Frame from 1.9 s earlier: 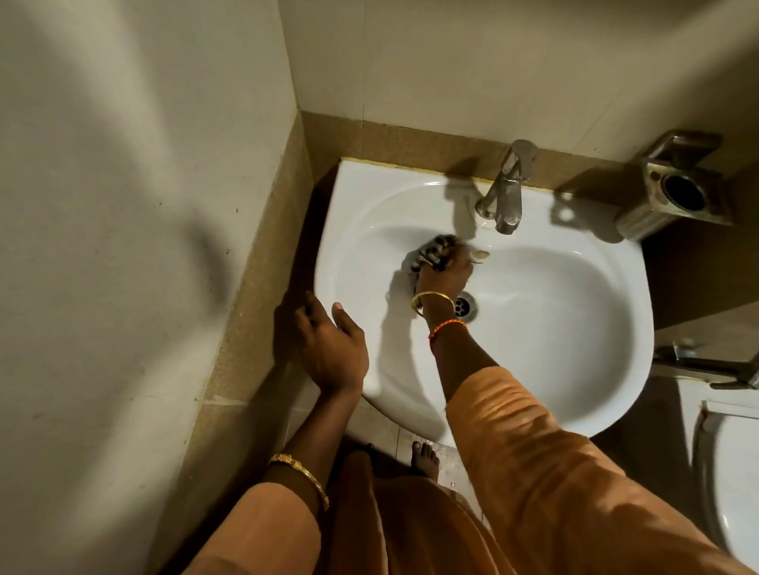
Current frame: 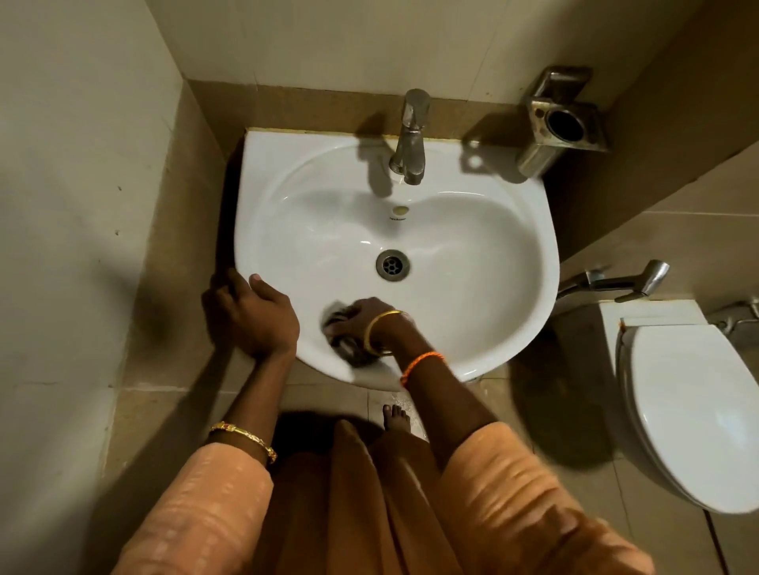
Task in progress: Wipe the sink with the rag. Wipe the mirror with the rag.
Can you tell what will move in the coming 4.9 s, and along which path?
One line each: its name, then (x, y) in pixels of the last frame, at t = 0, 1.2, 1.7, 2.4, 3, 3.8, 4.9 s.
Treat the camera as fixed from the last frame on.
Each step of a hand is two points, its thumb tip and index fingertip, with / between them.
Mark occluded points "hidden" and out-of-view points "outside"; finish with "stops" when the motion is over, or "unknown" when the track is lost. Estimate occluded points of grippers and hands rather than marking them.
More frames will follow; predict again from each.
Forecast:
black and beige checkered rag: (345, 334) (398, 289) (313, 284) (336, 242) (369, 271) (380, 298) (395, 165)
left hand: (252, 279)/(232, 275) (252, 277)/(231, 273) (254, 278)/(234, 275) (253, 278)/(235, 274) (255, 279)/(237, 274) (256, 281)/(235, 276) (363, 127)/(371, 150)
right hand: (332, 336)/(353, 330) (390, 293)/(394, 272) (316, 298)/(311, 284) (331, 258)/(337, 241) (366, 286)/(367, 265) (375, 311)/(374, 290) (407, 125)/(384, 128)

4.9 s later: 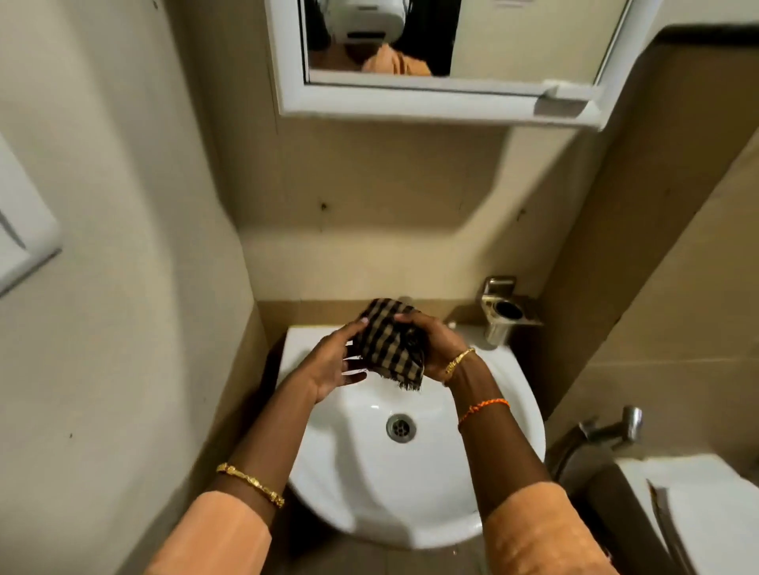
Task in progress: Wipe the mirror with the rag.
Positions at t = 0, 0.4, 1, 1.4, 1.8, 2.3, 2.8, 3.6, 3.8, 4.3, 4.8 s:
black and beige checkered rag: (390, 341) (421, 122) outside outside outside outside outside outside outside outside outside
left hand: (369, 322)/(375, 334) (330, 93)/(329, 96) outside outside outside outside outside outside outside outside outside
right hand: (395, 319)/(382, 321) (432, 113)/(435, 104) outside outside unknown

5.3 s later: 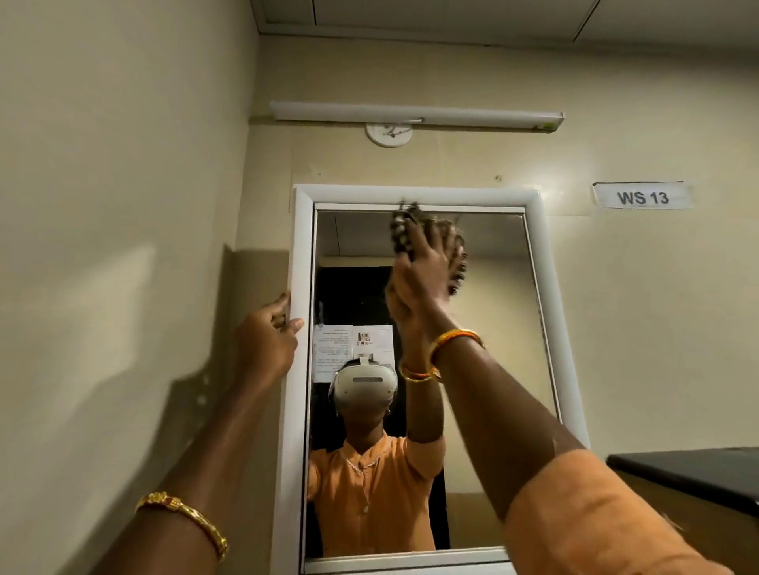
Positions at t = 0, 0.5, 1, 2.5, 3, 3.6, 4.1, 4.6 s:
black and beige checkered rag: (427, 243) (345, 279) (342, 300) (521, 286) (545, 376) (503, 323) (410, 336) (389, 317)
left hand: (300, 323)/(283, 295) (293, 338)/(281, 311) (291, 346)/(281, 317) (299, 374)/(284, 347) (297, 379)/(285, 349) (303, 380)/(284, 360) (302, 381)/(282, 359) (296, 389)/(281, 355)
right hand: (400, 255)/(407, 218) (335, 302)/(314, 268) (331, 325)/(314, 288) (499, 298)/(501, 260) (522, 381)/(529, 343) (491, 337)/(509, 307) (373, 361)/(391, 310) (364, 338)/(376, 292)

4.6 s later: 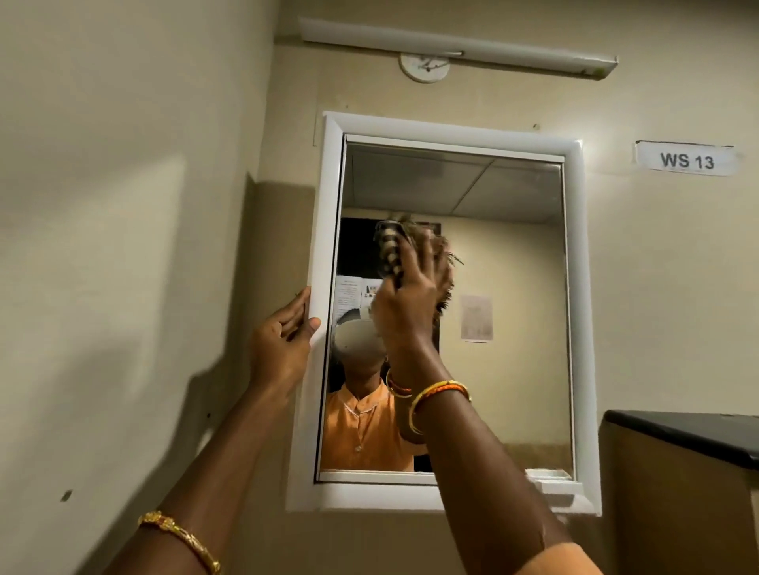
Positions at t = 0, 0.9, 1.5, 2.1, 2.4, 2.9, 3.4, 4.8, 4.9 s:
black and beige checkered rag: (414, 257) (344, 332) (355, 357) (529, 339) (448, 354) (569, 385) (541, 414) (342, 399) (341, 429)
left hand: (318, 319)/(304, 286) (294, 346)/(297, 309) (305, 360)/(299, 326) (309, 373)/(297, 361) (316, 381)/(296, 359) (311, 376)/(296, 368) (312, 378)/(293, 366) (250, 401)/(272, 391) (242, 404)/(268, 395)
right hand: (388, 276)/(403, 231) (346, 353)/(331, 314) (335, 385)/(337, 338) (508, 358)/(536, 320) (412, 373)/(425, 334) (559, 403)/(558, 365) (527, 429)/(533, 389) (323, 437)/(322, 373) (319, 471)/(313, 411)

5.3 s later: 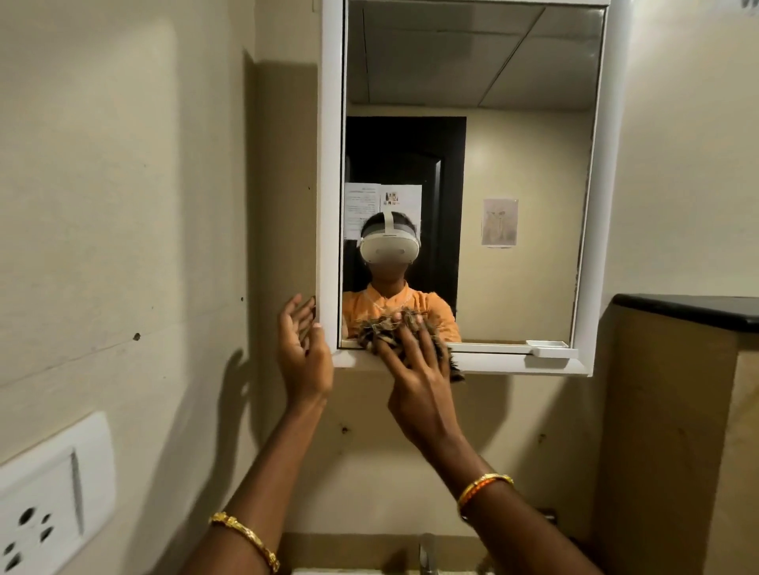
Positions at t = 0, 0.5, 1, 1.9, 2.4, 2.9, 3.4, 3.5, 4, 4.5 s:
black and beige checkered rag: (409, 337) (491, 343) (472, 330) (553, 286) (500, 279) (395, 235) (565, 272) (559, 261) (375, 227) (405, 320)
left hand: (317, 327)/(305, 296) (312, 320)/(304, 302) (322, 323)/(316, 312) (342, 310)/(315, 281) (318, 290)/(312, 267) (310, 275)/(314, 270) (333, 270)/(313, 243) (332, 273)/(312, 242) (340, 284)/(315, 241) (341, 315)/(309, 248)
right hand: (405, 377)/(380, 335) (471, 374)/(466, 328) (469, 365)/(450, 320) (519, 310)/(545, 263) (470, 295)/(487, 249) (367, 255)/(367, 222) (532, 290)/(563, 248) (526, 269)/(564, 235) (349, 266)/(337, 226) (414, 345)/(374, 321)

